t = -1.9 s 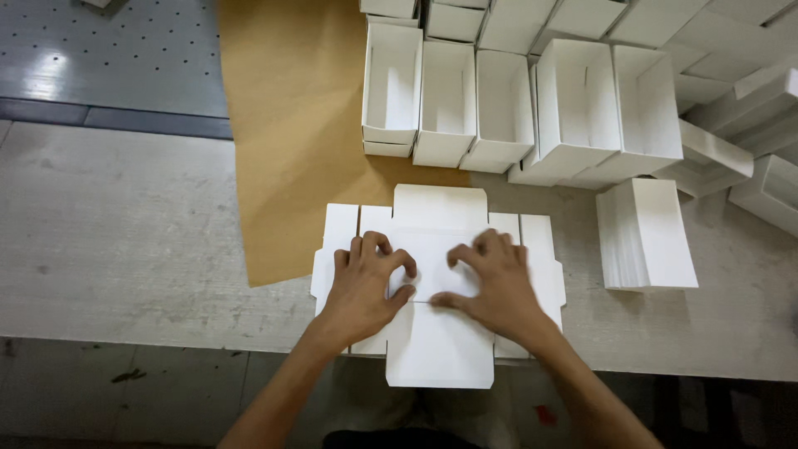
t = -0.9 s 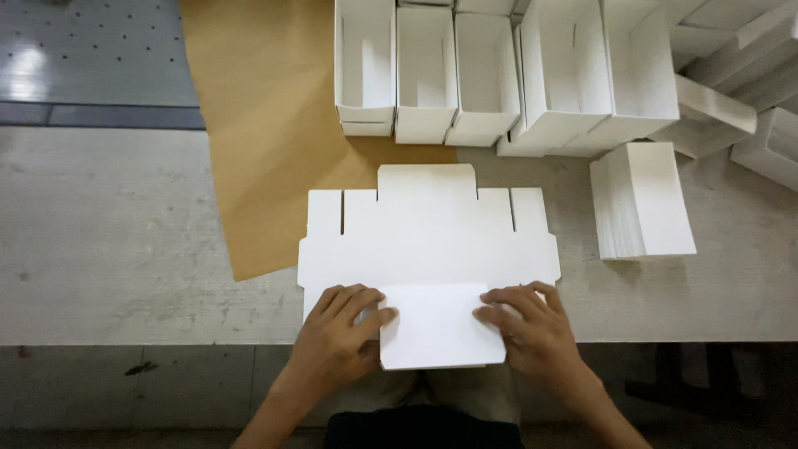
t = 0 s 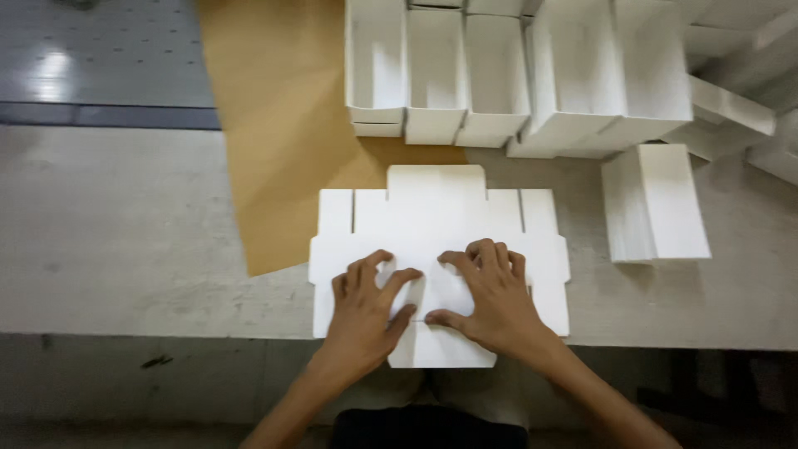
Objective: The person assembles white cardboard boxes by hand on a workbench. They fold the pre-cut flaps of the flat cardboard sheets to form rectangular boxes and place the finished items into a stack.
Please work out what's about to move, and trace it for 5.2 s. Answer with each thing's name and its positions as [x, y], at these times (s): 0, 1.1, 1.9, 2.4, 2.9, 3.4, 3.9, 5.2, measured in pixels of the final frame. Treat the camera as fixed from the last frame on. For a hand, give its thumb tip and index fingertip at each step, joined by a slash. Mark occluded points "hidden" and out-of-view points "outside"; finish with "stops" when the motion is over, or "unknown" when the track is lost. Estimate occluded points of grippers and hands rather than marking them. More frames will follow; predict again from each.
white die-cut cardboard box blank: [439, 259] [437, 259] [435, 259] [437, 259] [467, 311] [440, 293] [448, 250] [436, 256]
left hand: [412, 306]/[417, 276] [412, 290]/[422, 275] [421, 315]/[424, 289] [441, 322]/[424, 288] [433, 352]/[425, 377] [344, 264]/[371, 253] [349, 243]/[359, 235] [412, 302]/[416, 253]
right hand: [425, 319]/[444, 260] [459, 319]/[451, 276] [430, 322]/[433, 284] [506, 321]/[499, 291] [587, 340]/[591, 319] [502, 419]/[480, 390] [491, 346]/[482, 344] [428, 314]/[462, 225]

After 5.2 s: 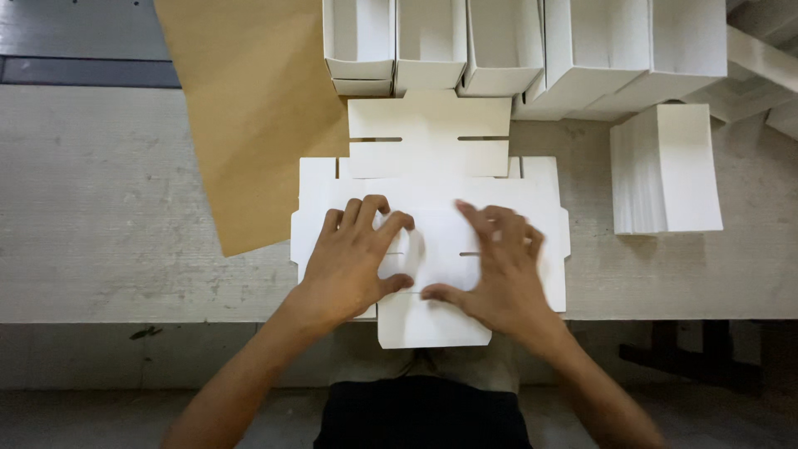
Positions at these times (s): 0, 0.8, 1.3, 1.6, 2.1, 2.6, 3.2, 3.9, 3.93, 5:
white die-cut cardboard box blank: [430, 232] [427, 242] [429, 238] [428, 239] [427, 238] [430, 240] [421, 319] [434, 256] stops
left hand: [404, 281]/[408, 229] [413, 326]/[401, 325] [415, 318]/[413, 277] [414, 315]/[419, 289] [417, 300]/[418, 301] [438, 338]/[418, 313] [323, 436]/[311, 433] [393, 408]/[413, 291] [381, 382]/[412, 289] [400, 276]/[396, 266]
right hand: [422, 294]/[459, 199] [466, 315]/[454, 313] [437, 325]/[446, 260] [435, 333]/[448, 261] [452, 320]/[438, 305] [466, 331]/[459, 303] [539, 309]/[565, 287] [504, 331]/[483, 284] [502, 331]/[484, 285] [430, 285]/[447, 253]

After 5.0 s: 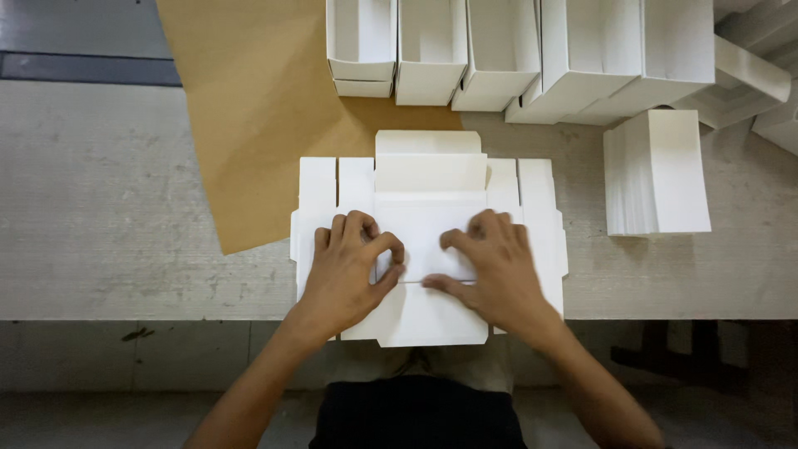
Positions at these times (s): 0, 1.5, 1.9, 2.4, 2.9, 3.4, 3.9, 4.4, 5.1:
white die-cut cardboard box blank: [430, 251] [428, 240] [429, 239] [429, 239] [428, 242] [430, 241] [429, 244] [476, 269] [456, 237]
left hand: [398, 272]/[395, 263] [406, 288]/[386, 239] [408, 286]/[416, 257] [412, 284]/[416, 257] [408, 271]/[414, 275] [414, 306]/[418, 275] [406, 323]/[427, 305] [377, 314]/[363, 311] [442, 403]/[436, 301]
right hand: [428, 282]/[445, 250] [460, 285]/[484, 241] [418, 299]/[449, 256] [467, 307]/[462, 250] [442, 312]/[442, 272] [433, 315]/[436, 273] [535, 304]/[511, 267] [584, 372]/[571, 322] [512, 338]/[473, 299]

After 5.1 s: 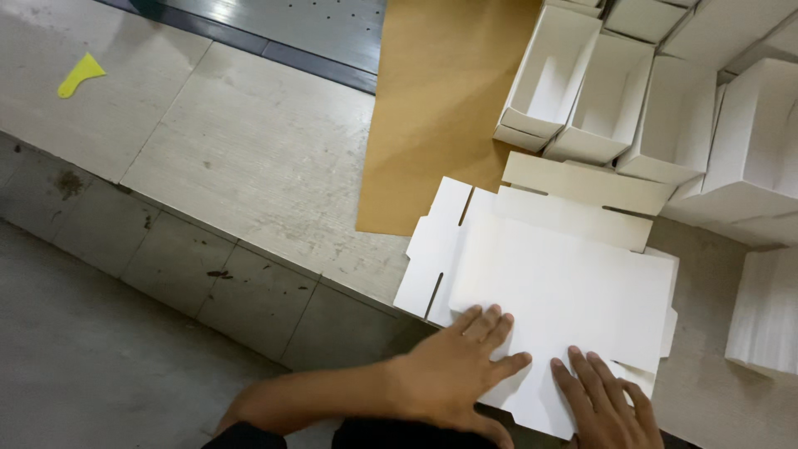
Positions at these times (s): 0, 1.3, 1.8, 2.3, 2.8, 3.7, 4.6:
white die-cut cardboard box blank: [565, 296] [560, 304] [562, 302] [558, 289] [563, 286] [557, 285] [557, 277]
left hand: [510, 439]/[528, 346] [531, 312]/[536, 258] [532, 315]/[540, 262] [538, 315]/[548, 333] [515, 338]/[544, 323] [520, 348]/[528, 317] [526, 345]/[528, 321]
right hand: [587, 418]/[559, 360] [510, 334]/[557, 258] [561, 346]/[595, 269] [606, 350]/[582, 341] [545, 361]/[574, 330] [542, 380]/[551, 319] [522, 360]/[537, 330]

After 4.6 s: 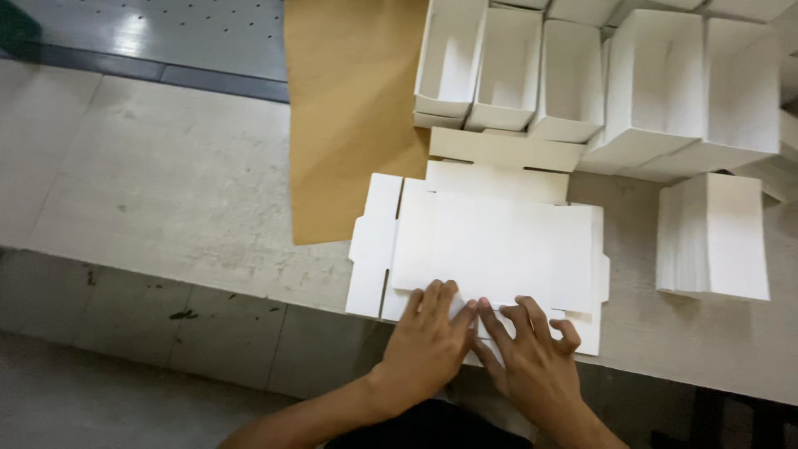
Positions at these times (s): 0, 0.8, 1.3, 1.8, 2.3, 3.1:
white die-cut cardboard box blank: [493, 249] [499, 266] [493, 272] [488, 280] [483, 271] [483, 274]
left hand: [474, 321]/[473, 298] [518, 370]/[487, 335] [451, 201]/[448, 189] [422, 279]/[459, 275] [411, 295]/[425, 286] [443, 300]/[439, 293]
right hand: [476, 335]/[484, 304] [519, 349]/[507, 335] [542, 344]/[522, 333] [568, 300]/[523, 287] [561, 302]/[525, 294] [521, 299]/[529, 294]

